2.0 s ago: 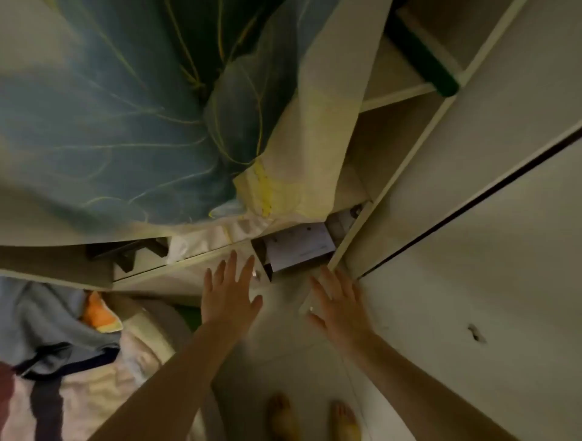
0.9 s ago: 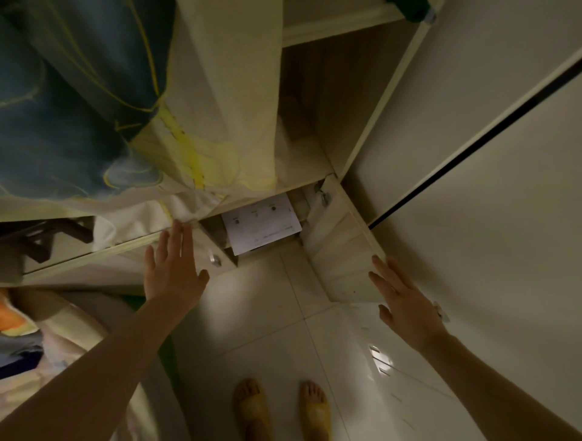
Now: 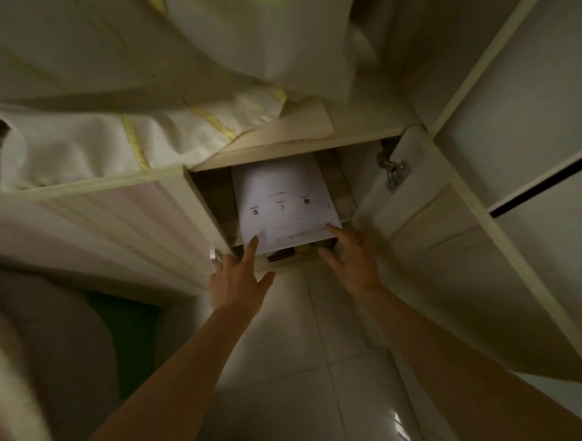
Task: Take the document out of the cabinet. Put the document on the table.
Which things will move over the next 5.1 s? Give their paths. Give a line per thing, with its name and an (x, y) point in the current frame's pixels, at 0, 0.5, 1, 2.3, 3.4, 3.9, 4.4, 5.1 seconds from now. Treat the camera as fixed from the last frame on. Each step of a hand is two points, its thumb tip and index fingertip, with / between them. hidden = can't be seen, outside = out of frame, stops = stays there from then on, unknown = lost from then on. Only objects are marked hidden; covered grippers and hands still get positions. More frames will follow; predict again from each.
white stapled paper document: (282, 195) (278, 197) (279, 228) hidden hidden hidden hidden hidden
left hand: (274, 270)/(254, 231) (264, 245)/(258, 231) (262, 284)/(239, 259) unknown
right hand: (319, 249)/(326, 222) (319, 232)/(323, 216) (317, 275)/(329, 249) unknown

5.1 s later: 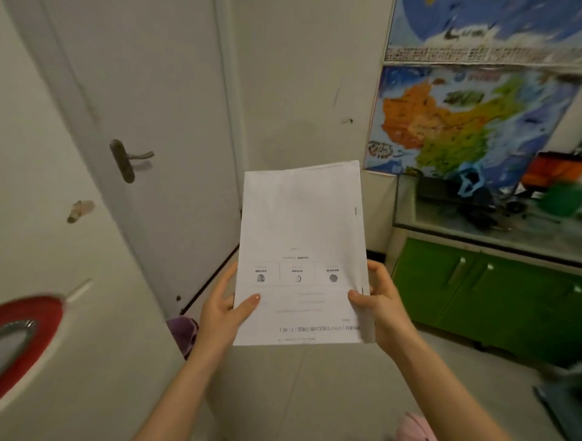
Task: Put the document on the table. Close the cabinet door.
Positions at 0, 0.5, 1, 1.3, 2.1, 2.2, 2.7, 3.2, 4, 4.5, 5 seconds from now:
white stapled paper document: (301, 256) (347, 199) (392, 184) (400, 187) (414, 202) (416, 204) (419, 208) (419, 199) hidden hidden hidden
left hand: (261, 297)/(247, 260) (319, 208)/(312, 188) (369, 189)/(364, 173) (381, 188)/(378, 176) (397, 202)/(396, 195) (399, 204)/(397, 197) (399, 211)/(398, 203) (392, 196)/(386, 189) (290, 187)/(275, 180) (246, 324)/(211, 335) unknown
right hand: (347, 296)/(350, 268) (373, 230)/(379, 211) (412, 204)/(418, 190) (418, 204)/(424, 194) (429, 213)/(434, 211) (430, 214)/(435, 213) (437, 218)/(444, 218) (416, 196)/(420, 191) (319, 176)/(311, 168) (257, 278)/(232, 274) outside

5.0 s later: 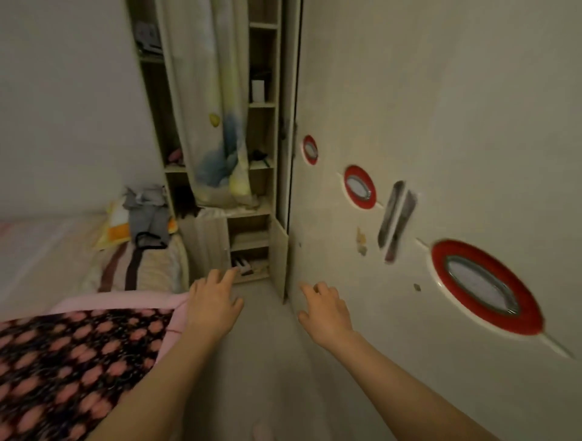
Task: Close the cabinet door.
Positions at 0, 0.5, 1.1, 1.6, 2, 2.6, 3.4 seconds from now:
light wooden cabinet door: (278, 257) (278, 257) (278, 257) (278, 257) (282, 256) (262, 251) (253, 242)
left hand: (242, 294)/(236, 265) (198, 229)/(192, 213) (217, 199)/(214, 188) (227, 207)/(223, 199) (229, 217)/(226, 209) (227, 221)/(223, 214) (225, 211)/(221, 203)
right hand: (299, 307)/(301, 281) (251, 228)/(254, 212) (252, 207)/(259, 199) (264, 218)/(273, 211) (275, 229)/(281, 223) (243, 223)/(253, 217) (242, 213)/(244, 206)

